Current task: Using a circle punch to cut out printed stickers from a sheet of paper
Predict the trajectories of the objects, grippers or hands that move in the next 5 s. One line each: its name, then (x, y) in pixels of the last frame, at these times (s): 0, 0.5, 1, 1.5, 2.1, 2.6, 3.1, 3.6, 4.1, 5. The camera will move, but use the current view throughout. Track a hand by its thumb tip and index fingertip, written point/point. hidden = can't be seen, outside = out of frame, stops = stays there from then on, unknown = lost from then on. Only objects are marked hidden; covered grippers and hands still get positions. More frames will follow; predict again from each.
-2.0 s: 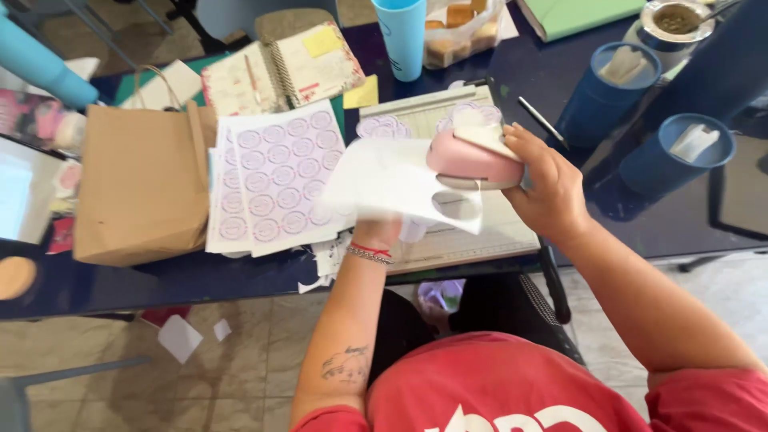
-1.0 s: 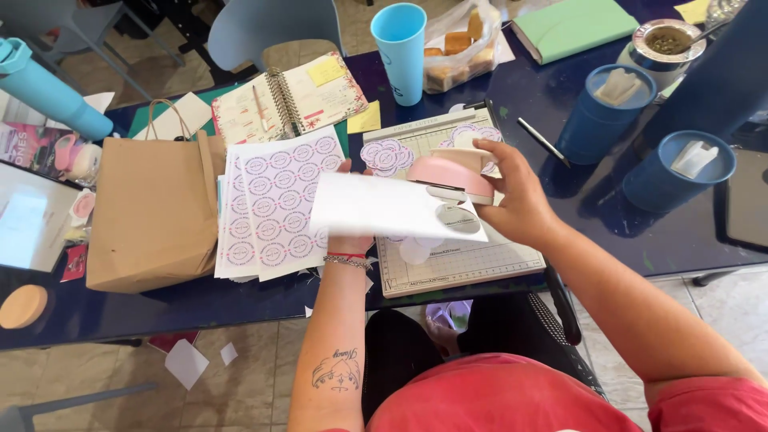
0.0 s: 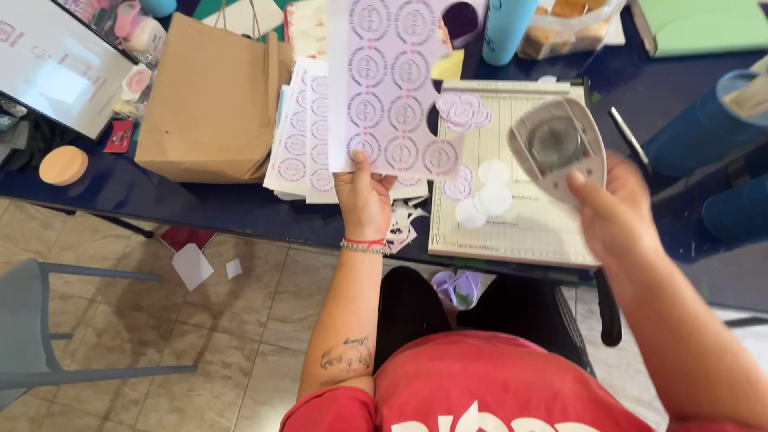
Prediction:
pink and white circle punch: (557, 148) (530, 241) (533, 246) (528, 243) (526, 247) (522, 249) stops
partly punched sticker sheet: (390, 84) (464, 94) (512, 110) (541, 135) (527, 132) (543, 137) stops
left hand: (358, 153)/(355, 139) (395, 153)/(387, 128) (427, 161)/(423, 132) (476, 197)/(483, 177) (469, 199)/(477, 179) (478, 198)/(488, 178) (475, 200)/(485, 178) stops
right hand: (571, 180)/(588, 159) (558, 262)/(550, 231) (561, 266)/(555, 233) (548, 265)/(544, 234) (544, 270)/(538, 239) (540, 273)/(537, 241) (537, 271)/(536, 245) (534, 271)/(535, 243) stops

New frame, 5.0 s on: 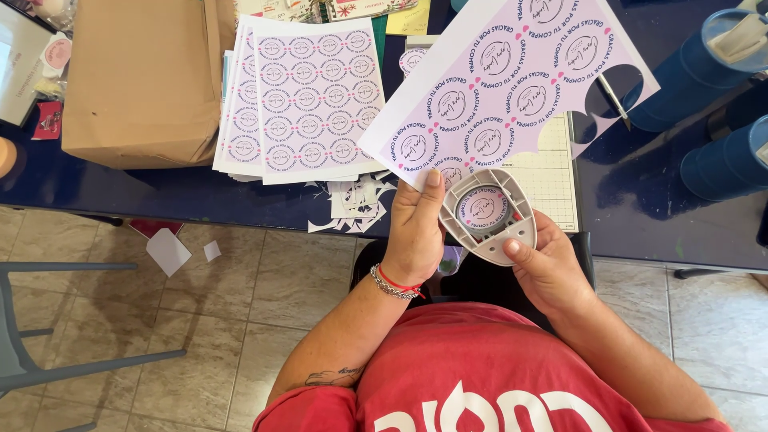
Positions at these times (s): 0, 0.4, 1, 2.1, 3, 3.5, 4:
pink and white circle punch: (488, 215) (488, 216) (487, 217) (486, 217) (487, 215) (502, 203) (537, 88)
partly punched sticker sheet: (502, 91) (500, 91) (500, 92) (499, 91) (498, 88) (504, 81) outside
left hand: (433, 171)/(442, 145) (431, 169)/(439, 147) (431, 173)/(437, 149) (430, 174)/(436, 150) (433, 179)/(438, 150) (509, 241)/(489, 193) (541, 142)/(518, 87)
right hand: (497, 240)/(501, 207) (498, 240)/(502, 208) (498, 240)/(500, 209) (497, 240)/(499, 207) (499, 238)/(501, 211) (511, 229)/(514, 203) (539, 122)/(551, 110)

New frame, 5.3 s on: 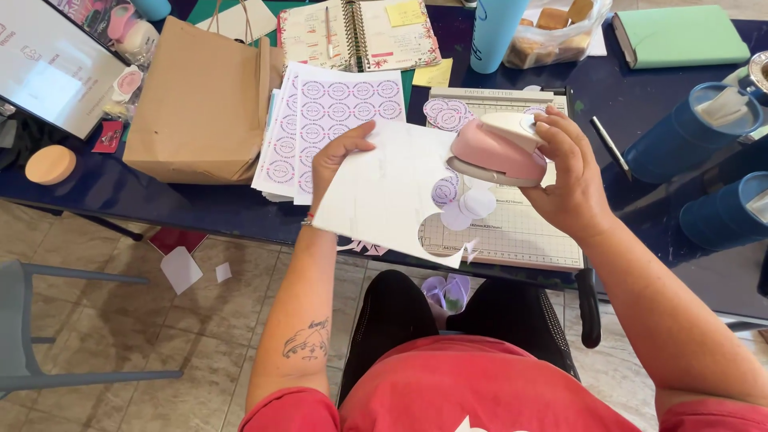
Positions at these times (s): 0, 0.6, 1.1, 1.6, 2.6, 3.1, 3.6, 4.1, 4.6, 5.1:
pink and white circle punch: (499, 149) (486, 161) (579, 155) (567, 203) (547, 216) stops
partly punched sticker sheet: (390, 192) (238, 147) (305, 171) (348, 166) (296, 195) (338, 176) (259, 113) (291, 123) (304, 126) (304, 163)
stack of printed sticker sheets: (326, 120) (326, 120) (326, 120) (326, 120) (326, 120) (328, 131) (327, 86) (339, 94) (341, 90) (337, 126)
black-handled scissors: hidden hidden hidden hidden hidden hidden (382, 183) (377, 145) (380, 151) (414, 246)
left hand: (377, 165)/(370, 148) (275, 177)/(266, 162) (320, 211)/(315, 194) (361, 206)/(353, 184) (311, 222)/(309, 206) (334, 197)/(338, 187) (270, 146)/(273, 134) (288, 146)/(293, 136) (296, 147)/(302, 138) (298, 186)/(313, 175)
right hand: (514, 160)/(538, 124) (500, 173)/(507, 140) (571, 186)/(623, 149) (577, 233)/(608, 203) (517, 282)/(524, 243) (525, 302)/(530, 268) (531, 301)/(540, 270) (387, 186)/(386, 182) (376, 184)/(392, 175) (415, 261)/(409, 260)

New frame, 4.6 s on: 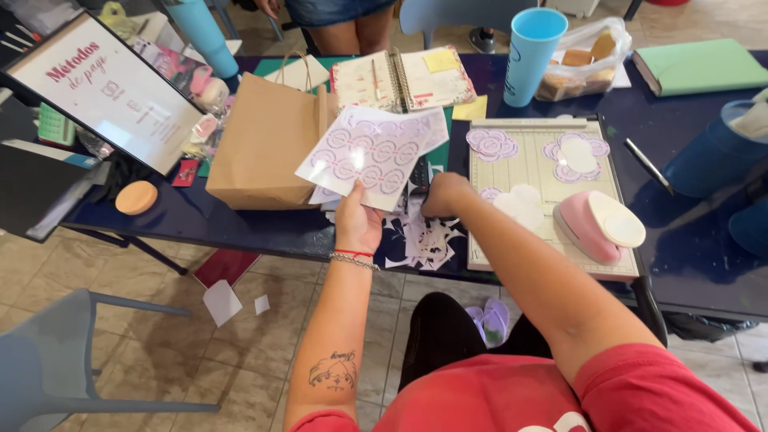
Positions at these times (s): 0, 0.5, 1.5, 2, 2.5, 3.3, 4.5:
partly punched sticker sheet: (364, 160) (365, 191) (320, 233) (318, 232) (348, 224) (387, 222) (410, 289)
stack of printed sticker sheets: (396, 128) (389, 160) stops
black-handled scissors: (428, 180) (470, 261) (436, 191) (431, 226) (439, 244) (453, 231) (435, 242)
left hand: (357, 177)/(360, 170) (361, 211)/(371, 202) (327, 258)/(328, 244) (322, 259)/(327, 244) (348, 249)/(357, 238) (377, 237)/(382, 224) (387, 309)/(400, 292)
right hand: (425, 210)/(439, 202) (471, 276)/(463, 276) (432, 207)/(431, 201) (435, 247)/(434, 245) (447, 271)/(440, 263) (450, 259)/(446, 248) (438, 280)/(435, 276)

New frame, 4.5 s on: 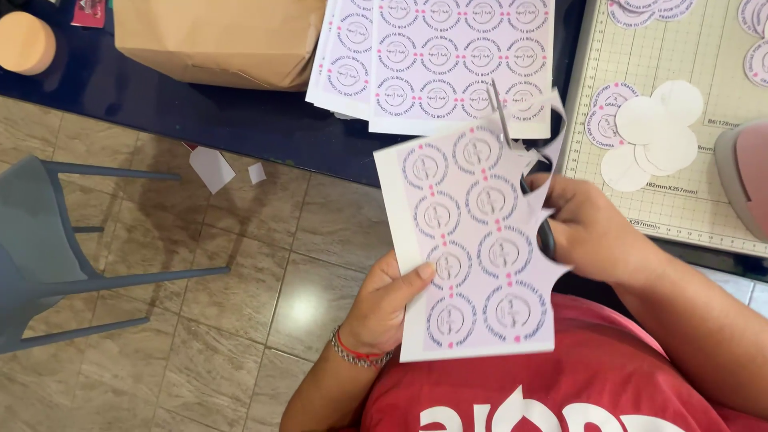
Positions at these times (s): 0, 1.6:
partly punched sticker sheet: (468, 240) (312, 85)
left hand: (431, 269)/(450, 239) (336, 139)/(310, 113)
right hand: (508, 225)/(501, 213) (638, 185)/(642, 156)

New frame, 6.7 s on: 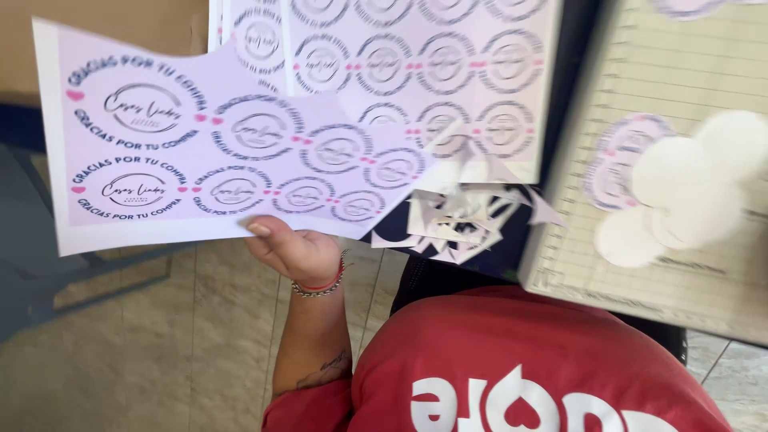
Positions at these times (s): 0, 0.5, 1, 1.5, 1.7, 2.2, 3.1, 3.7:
partly punched sticker sheet: (228, 144) (232, 194) (456, 318) outside outside outside outside outside
left hand: (272, 223)/(254, 210) (308, 255)/(237, 227) (434, 380)/(398, 336) outside outside outside outside outside

